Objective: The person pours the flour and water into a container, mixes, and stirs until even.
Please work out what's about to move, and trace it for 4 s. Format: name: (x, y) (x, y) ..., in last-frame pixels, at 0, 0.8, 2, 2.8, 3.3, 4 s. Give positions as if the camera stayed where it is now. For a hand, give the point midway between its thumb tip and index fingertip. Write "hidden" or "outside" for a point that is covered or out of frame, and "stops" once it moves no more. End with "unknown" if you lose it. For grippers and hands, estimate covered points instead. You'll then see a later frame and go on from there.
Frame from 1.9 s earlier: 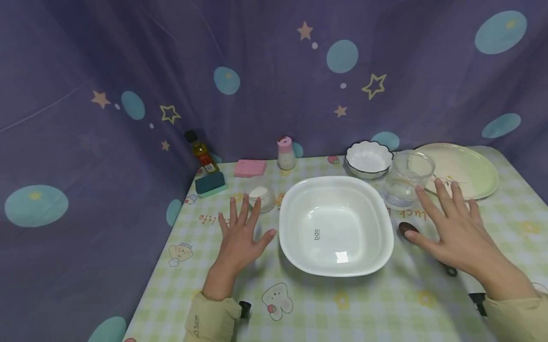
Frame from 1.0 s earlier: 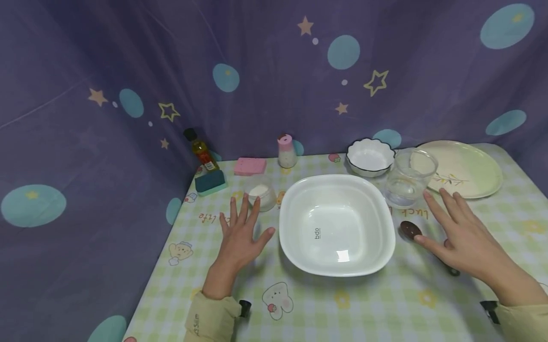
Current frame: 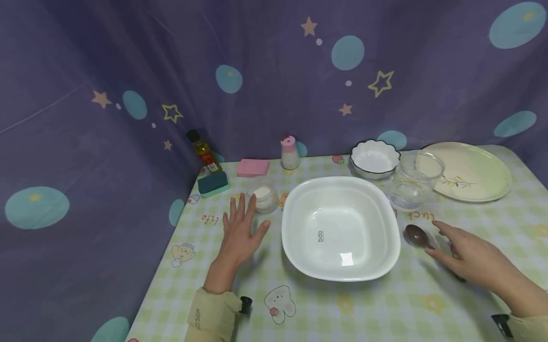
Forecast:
left hand: (255, 208) (248, 197) (254, 192) (255, 193) (253, 192) (259, 186)
right hand: (422, 237) (431, 255) (432, 259) unknown

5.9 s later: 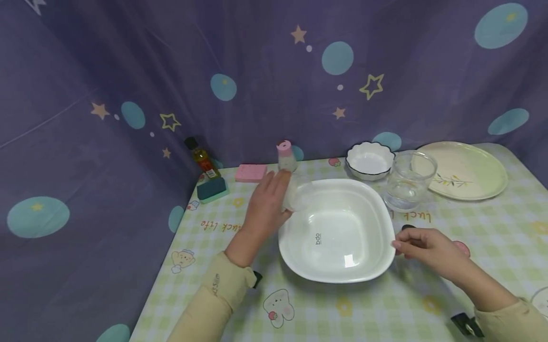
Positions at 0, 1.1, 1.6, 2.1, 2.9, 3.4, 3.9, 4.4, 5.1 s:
small clear plastic cup of flour: (294, 193) (302, 192) (309, 194) stops
left hand: (284, 191) (291, 192) (296, 194) (299, 193) (297, 193) (300, 191) (299, 189) (298, 186) (299, 183)
right hand: (387, 244) (387, 231) stops

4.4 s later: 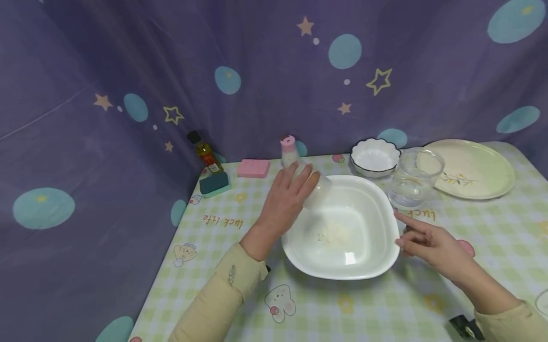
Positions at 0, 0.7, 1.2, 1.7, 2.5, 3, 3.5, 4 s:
small clear plastic cup of flour: (315, 189) (316, 189) (316, 187) (316, 186) (301, 181) (269, 171) (258, 181) (261, 190)
left hand: (302, 182) (304, 180) (303, 177) (304, 179) (292, 181) (264, 171) (255, 180) (256, 188)

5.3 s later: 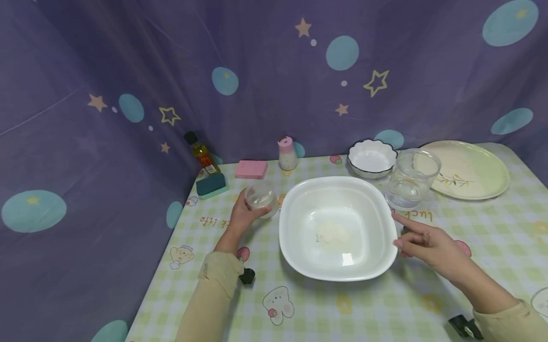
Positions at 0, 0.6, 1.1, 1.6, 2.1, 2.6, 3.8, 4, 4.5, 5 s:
left hand: (255, 196) (244, 203) (265, 219) (277, 227) stops
right hand: (389, 227) (389, 228) (389, 228) (390, 226) (421, 200) (425, 178) (409, 174) (407, 175) (409, 175) (412, 174)

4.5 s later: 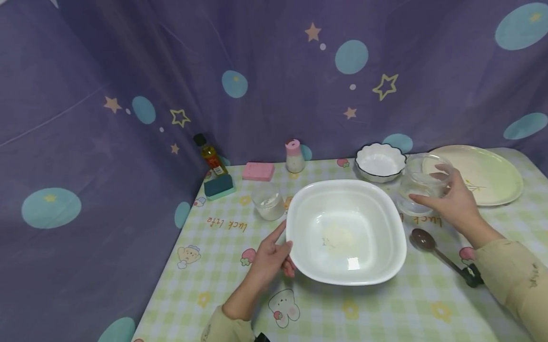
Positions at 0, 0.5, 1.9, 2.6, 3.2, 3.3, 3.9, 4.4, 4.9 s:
large clear jar of water: (423, 182) (426, 182) (408, 188) (402, 191) (400, 193) stops
right hand: (418, 179) (422, 178) (405, 189) (402, 191) stops

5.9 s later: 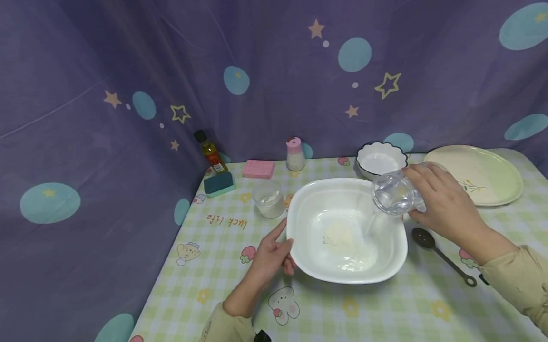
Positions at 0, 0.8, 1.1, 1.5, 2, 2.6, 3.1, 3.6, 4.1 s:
large clear jar of water: (397, 193) (398, 192) (398, 192) (398, 192) (398, 191) (408, 183) (420, 181) stops
right hand: (403, 190) (402, 190) (402, 190) (402, 190) (400, 191) (405, 186) (415, 180) stops

